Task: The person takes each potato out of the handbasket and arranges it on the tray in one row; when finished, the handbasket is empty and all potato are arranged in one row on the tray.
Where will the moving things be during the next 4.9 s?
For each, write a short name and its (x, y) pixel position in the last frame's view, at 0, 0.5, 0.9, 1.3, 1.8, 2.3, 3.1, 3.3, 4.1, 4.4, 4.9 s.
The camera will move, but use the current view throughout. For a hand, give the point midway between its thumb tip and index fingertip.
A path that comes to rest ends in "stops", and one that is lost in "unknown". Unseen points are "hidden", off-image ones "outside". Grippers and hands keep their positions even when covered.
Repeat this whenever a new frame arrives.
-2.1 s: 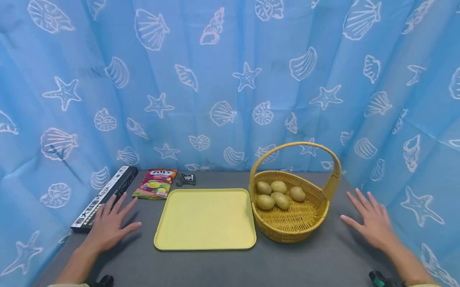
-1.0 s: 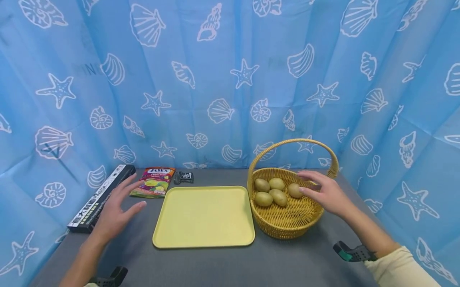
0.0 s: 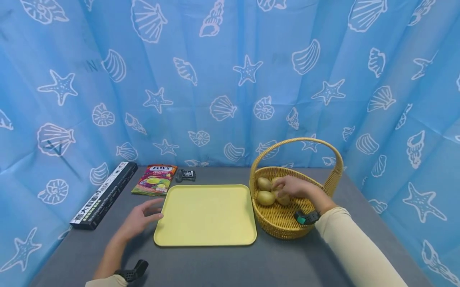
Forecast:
yellow-brown potato: (282, 198) (281, 198) (278, 199) (277, 192) (279, 190) (263, 194) (206, 200) (199, 201) (177, 199) (177, 199) (171, 201)
right hand: (278, 193) (282, 199) (280, 201) (281, 193) (278, 192) (261, 194) (206, 200) (199, 202) (178, 196) (177, 197) (181, 200)

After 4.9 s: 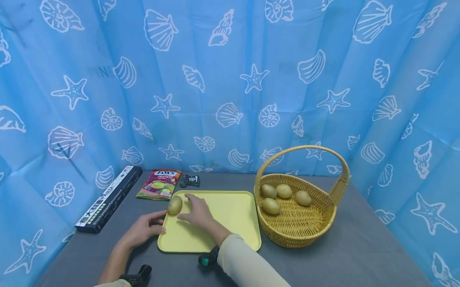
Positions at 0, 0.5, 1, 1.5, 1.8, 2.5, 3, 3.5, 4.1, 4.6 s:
yellow-brown potato: (271, 206) (271, 206) (271, 206) (271, 206) (271, 206) (271, 206) (268, 206) (270, 204) (270, 193) (250, 195)
right hand: (186, 205) (196, 211) (213, 219) (249, 214) (268, 203) (273, 202) (271, 212) (274, 207) (270, 196) (250, 199)

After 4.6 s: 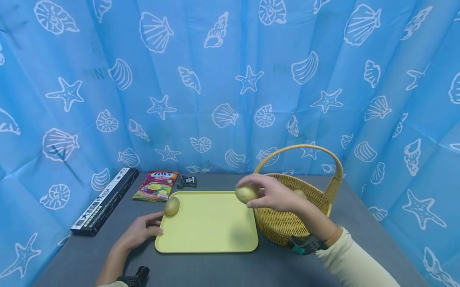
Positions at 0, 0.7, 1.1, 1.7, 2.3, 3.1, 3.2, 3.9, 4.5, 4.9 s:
yellow-brown potato: (247, 194) (213, 203) (195, 205) (186, 203) stops
right hand: (247, 198) (213, 206) (196, 205) (188, 202) (193, 204) (218, 208) (225, 207) (267, 203) (278, 185) (268, 187)

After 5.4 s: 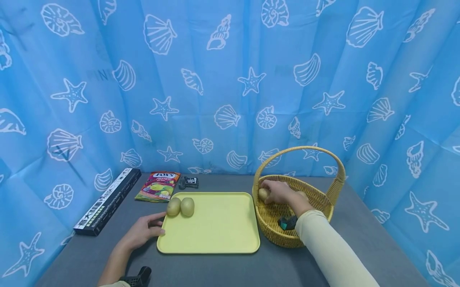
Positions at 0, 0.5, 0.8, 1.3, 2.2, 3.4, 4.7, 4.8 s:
yellow-brown potato: (264, 194) (265, 189) (269, 185) (271, 189) (237, 190) (200, 206) stops
right hand: (267, 195) (268, 191) (271, 187) (271, 189) (235, 190) (201, 205) (222, 196) (230, 194)

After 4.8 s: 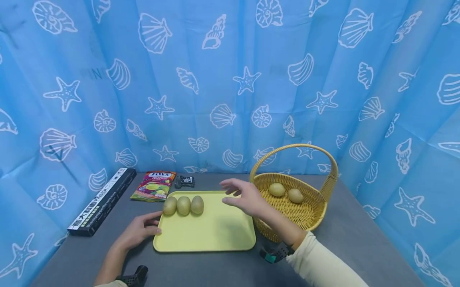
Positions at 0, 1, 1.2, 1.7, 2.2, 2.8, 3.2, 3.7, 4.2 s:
yellow-brown potato: (277, 190) (277, 190) (277, 190) (275, 191) (273, 194) (272, 187) (265, 184) (240, 188) (218, 194)
right hand: (226, 192) (275, 178) (276, 180) (274, 191) (276, 196) (271, 188) (266, 185) (241, 188) (219, 192)

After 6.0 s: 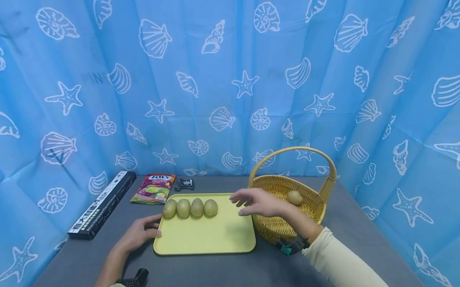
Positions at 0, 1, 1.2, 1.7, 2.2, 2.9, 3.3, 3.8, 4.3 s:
yellow-brown potato: (295, 198) (295, 198) (295, 198) (288, 198) (278, 193) (259, 203) (229, 207) (223, 207) (223, 207)
right hand: (238, 207) (281, 189) (284, 193) (288, 202) (276, 195) (256, 205) (227, 208) stops

